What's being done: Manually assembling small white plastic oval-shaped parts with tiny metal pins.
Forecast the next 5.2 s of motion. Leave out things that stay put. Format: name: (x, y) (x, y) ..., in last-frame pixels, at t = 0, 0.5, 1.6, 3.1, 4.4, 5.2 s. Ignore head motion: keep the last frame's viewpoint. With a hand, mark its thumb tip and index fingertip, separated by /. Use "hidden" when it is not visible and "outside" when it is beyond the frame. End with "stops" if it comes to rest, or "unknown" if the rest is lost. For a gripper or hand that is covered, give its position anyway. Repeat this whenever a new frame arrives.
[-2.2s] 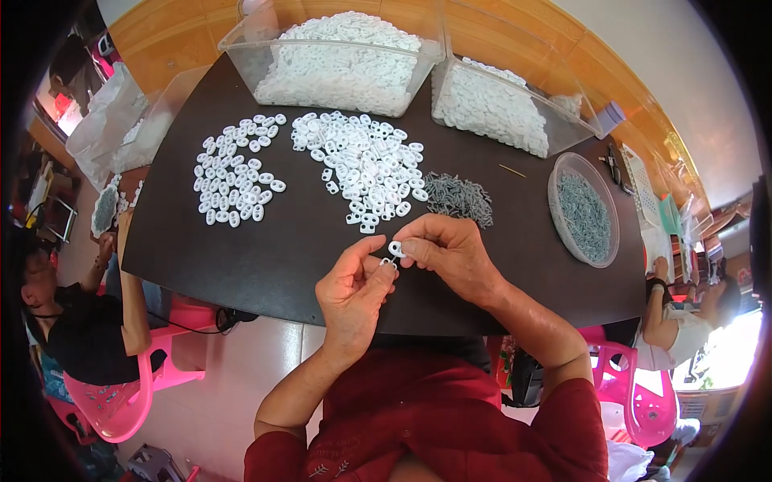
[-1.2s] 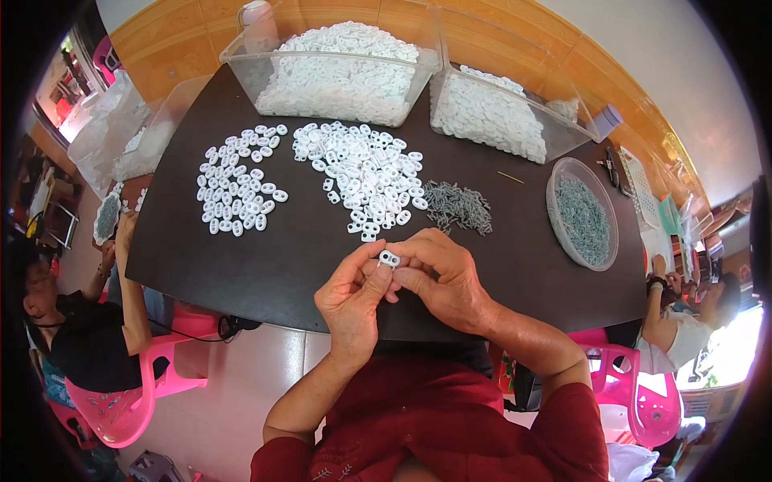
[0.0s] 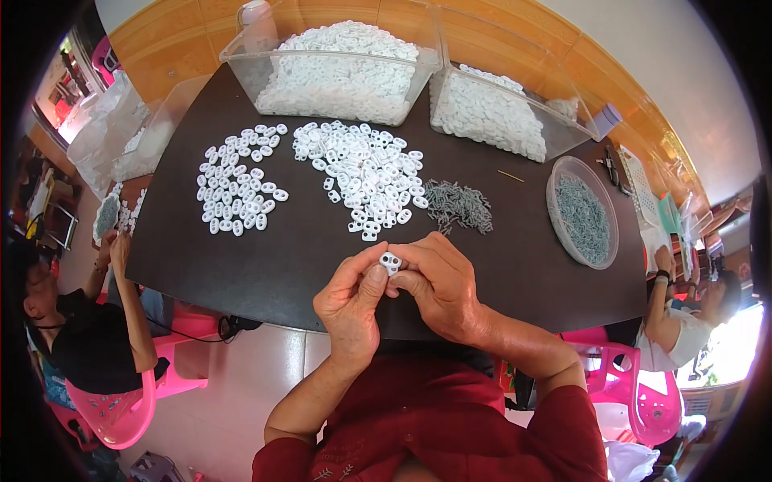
white plastic square base piece: (391, 269) (395, 278) (401, 286) hidden hidden hidden
white oval two-hole cap: (391, 260) (395, 272) (401, 284) hidden hidden hidden
white plastic square base piece: (353, 227) (353, 227) (353, 227) (392, 263) (405, 263) (405, 268)
tiny metal pin: hidden hidden hidden hidden (442, 247) (413, 268)
left hand: (382, 268)/(383, 250) (384, 281)/(387, 262) (391, 290)/(393, 276) (388, 261)/(387, 254) (404, 262)/(406, 257) (405, 267)/(412, 261)
right hand: (400, 274)/(395, 249) (400, 280)/(399, 256) (404, 283)/(406, 270) (466, 228)/(461, 222) (450, 247)/(447, 239) (420, 271)/(421, 259)

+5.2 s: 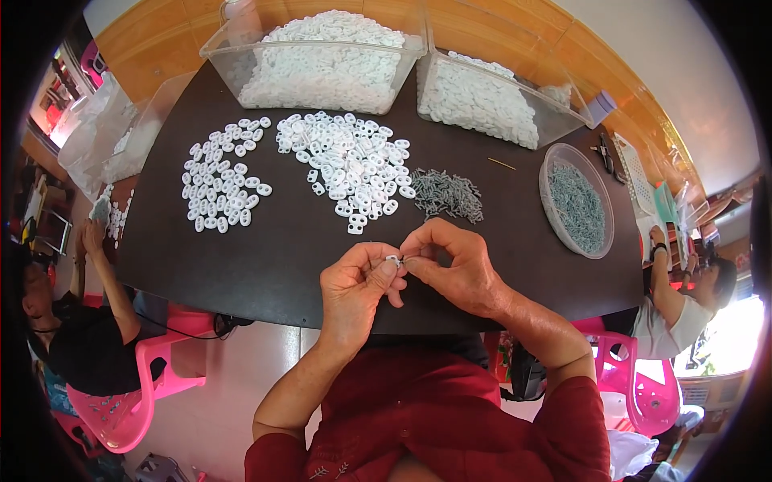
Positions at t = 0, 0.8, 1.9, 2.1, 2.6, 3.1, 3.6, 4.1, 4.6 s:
white plastic square base piece: (392, 260) (389, 264) (378, 260) (379, 260) (385, 259) (380, 258) (374, 259) (375, 259) (381, 257)
tiny metal pin: (401, 260) (399, 264) (390, 260) (391, 258) (394, 257) (388, 255) (384, 255) hidden hidden
white oval two-hole cap: (390, 207) (390, 207) (393, 220) (391, 226) (402, 241) (395, 245) (390, 245) (387, 249) (386, 251)
left hand: (393, 260)/(400, 253) (393, 263)/(398, 261) (381, 261)/(385, 252) (382, 261)/(386, 249) (386, 259)/(388, 248) (382, 258)/(384, 248) (376, 257)/(379, 249) (379, 258)/(378, 244) (382, 257)/(379, 233)
right hand: (408, 264)/(409, 251) (403, 268)/(402, 256) (402, 222)/(403, 214) (398, 227)/(401, 218) (411, 243)/(403, 231) (403, 249)/(395, 234) (402, 249)/(393, 235) (397, 255)/(390, 242) (396, 266)/(387, 240)

